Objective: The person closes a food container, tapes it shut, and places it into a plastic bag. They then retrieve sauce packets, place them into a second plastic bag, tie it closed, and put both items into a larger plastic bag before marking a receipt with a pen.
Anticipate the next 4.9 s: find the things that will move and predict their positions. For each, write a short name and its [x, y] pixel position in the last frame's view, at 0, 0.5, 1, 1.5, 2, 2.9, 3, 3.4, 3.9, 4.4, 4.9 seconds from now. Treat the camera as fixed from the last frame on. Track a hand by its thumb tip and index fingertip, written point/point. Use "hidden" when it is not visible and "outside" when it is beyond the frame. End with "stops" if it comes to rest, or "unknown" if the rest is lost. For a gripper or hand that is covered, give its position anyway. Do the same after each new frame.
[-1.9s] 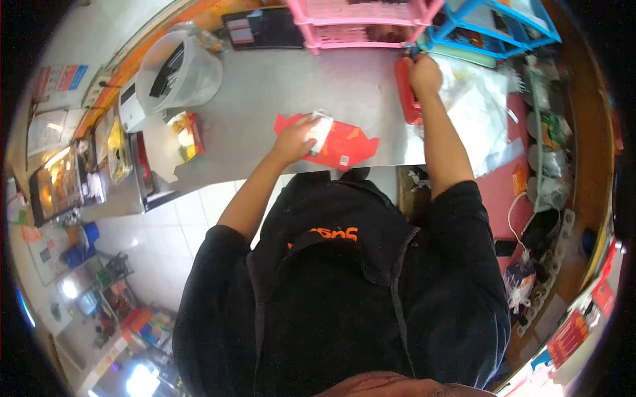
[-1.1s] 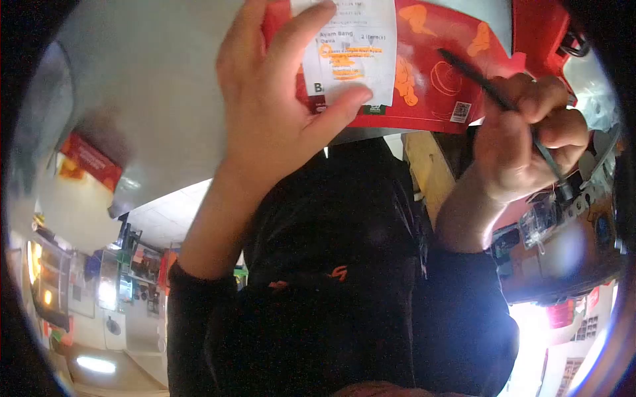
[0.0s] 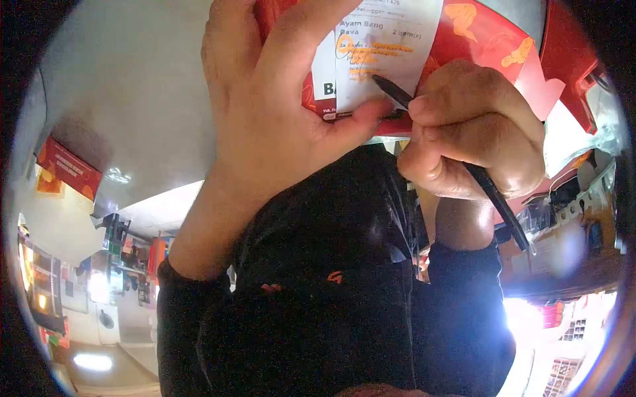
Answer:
red food box with receipt: [409, 58] [518, 122] [537, 223] [283, 292] [349, 266] [276, 292] [280, 302] [273, 383] [269, 301] [267, 325] [260, 297]
black pen: [459, 154] [531, 208] hidden hidden hidden hidden hidden hidden hidden hidden hidden
left hand: [368, 77]/outside [386, 103]/outside [389, 124]/[384, 3] [275, 190]/[190, 145] [317, 182]/[231, 136] [297, 177]/[220, 132] [300, 184]/[219, 137] [181, 229]/[146, 219] [250, 201]/[181, 171] [188, 227]/[149, 165] [229, 203]/[171, 158]
right hand: [414, 117]/[433, 136] [517, 152]/[524, 177] unknown

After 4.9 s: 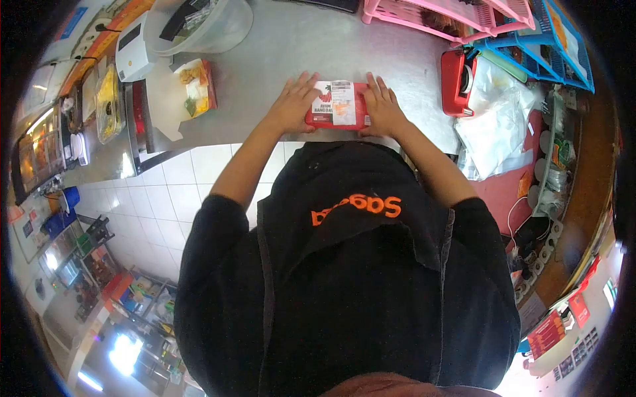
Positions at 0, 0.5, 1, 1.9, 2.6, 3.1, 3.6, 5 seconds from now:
red food box with receipt: [338, 105] [340, 103] [353, 97] [387, 90] [388, 84] [374, 52] stops
red food box without receipt: [192, 89] [192, 89] [192, 89] [192, 89] [192, 89] [192, 89] [230, 113] [276, 100]
left hand: [313, 123]/[317, 90] [321, 125]/[327, 94] [340, 121]/[355, 94] [382, 120]/[380, 87] [389, 108]/[384, 83] [207, 107]/[202, 123] [212, 137]/[213, 137] [246, 112]/[250, 96]
right hand: [363, 132]/[363, 88] [359, 129]/[357, 82] [393, 105]/[423, 76] [452, 128]/[447, 130] [409, 104]/[418, 99] [385, 88]/[394, 62] [260, 115]/[249, 103] [315, 104]/[307, 95]

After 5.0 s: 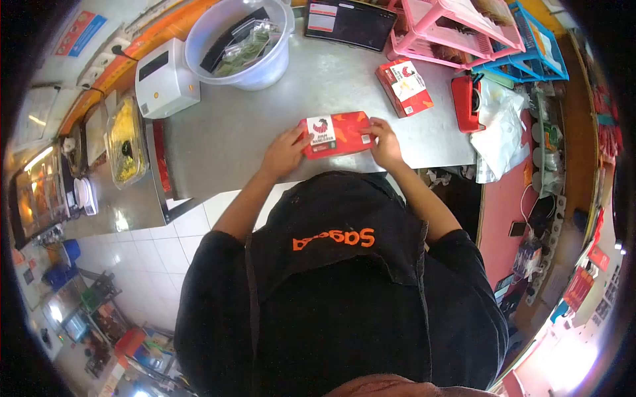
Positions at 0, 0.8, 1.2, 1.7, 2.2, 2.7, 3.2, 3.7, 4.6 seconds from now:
red food box with receipt: [404, 87] [404, 87] [404, 87] [404, 87] [404, 87] [404, 87] [404, 87] [404, 87] [384, 91]
red food box without receipt: [336, 135] [335, 135] [337, 142] [336, 139] [349, 124] [355, 118] [354, 117] [361, 112] [350, 130]
left hand: [304, 149]/[308, 132] [316, 145]/[309, 127] [320, 163]/[320, 129] [325, 157]/[330, 132] [352, 149]/[353, 119] [365, 136]/[355, 109] [361, 143]/[357, 106] [365, 136]/[351, 102] [316, 121]/[310, 110]
right hand: [372, 137]/[365, 129] [351, 159]/[366, 122] [359, 164]/[354, 123] [350, 162]/[343, 123] [373, 135]/[396, 106] [478, 118]/[480, 120] [474, 144]/[472, 147] [369, 124]/[383, 125] [379, 105]/[399, 75]

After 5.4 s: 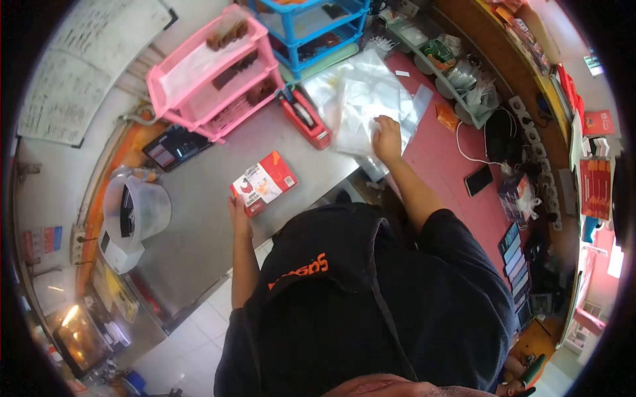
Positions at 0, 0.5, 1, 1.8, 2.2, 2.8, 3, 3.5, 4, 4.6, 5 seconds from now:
red food box with receipt: [264, 183] [278, 169] stops
clear plastic bag: [366, 111] [369, 125] [374, 118] [487, 67] [510, 142] [456, 110] [410, 79] [320, 90] [252, 166] [206, 240] [182, 244]
pack of clear plastic bags: [378, 99] [378, 99] [378, 99] [377, 122] [414, 86] [379, 106] stops
left hand: [236, 197]/[233, 194] [272, 170]/[255, 164] [360, 139]/[346, 111] [379, 106]/[376, 90] [395, 68]/[384, 55] [434, 115]/[432, 106] [372, 64]/[381, 71] [293, 121]/[288, 121] [267, 248]/[270, 241] [200, 252]/[205, 259] [171, 253]/[181, 259]
right hand: [375, 132]/[373, 120] [367, 117]/[366, 115] [375, 132]/[376, 131] [528, 89]/[522, 74] [522, 127]/[514, 117] [480, 86]/[468, 72] [447, 75]/[434, 54] [395, 74]/[337, 71] [261, 161]/[258, 153] [201, 261]/[202, 247] [189, 257]/[193, 256]

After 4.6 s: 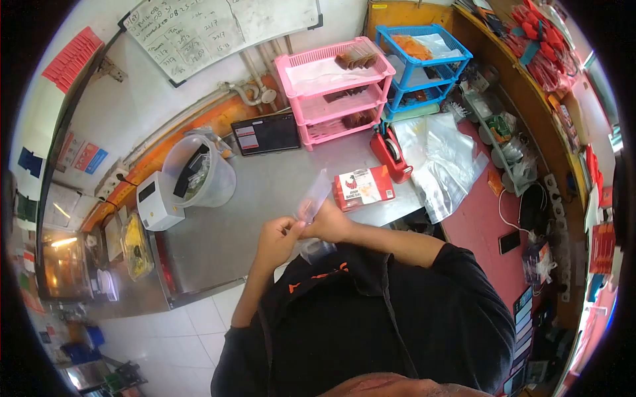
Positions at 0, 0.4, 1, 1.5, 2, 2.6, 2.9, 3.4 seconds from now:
clear plastic bag: [314, 213] [284, 210] [282, 217] [288, 210] [292, 223] [283, 197] [277, 200] [281, 202]
left hand: [302, 223]/[300, 233] [266, 216]/[269, 227] [270, 217]/[266, 230] [268, 225]/[273, 221] [274, 229]/[270, 233] [257, 217]/[253, 223] [245, 200]/[238, 204] [238, 205]/[231, 206]
right hand: [297, 233]/[302, 220] [283, 225]/[284, 228] [275, 225]/[275, 225] [268, 212]/[277, 216] [272, 230]/[279, 226] [298, 187]/[310, 197] [300, 198]/[305, 198] [316, 208]/[335, 215]

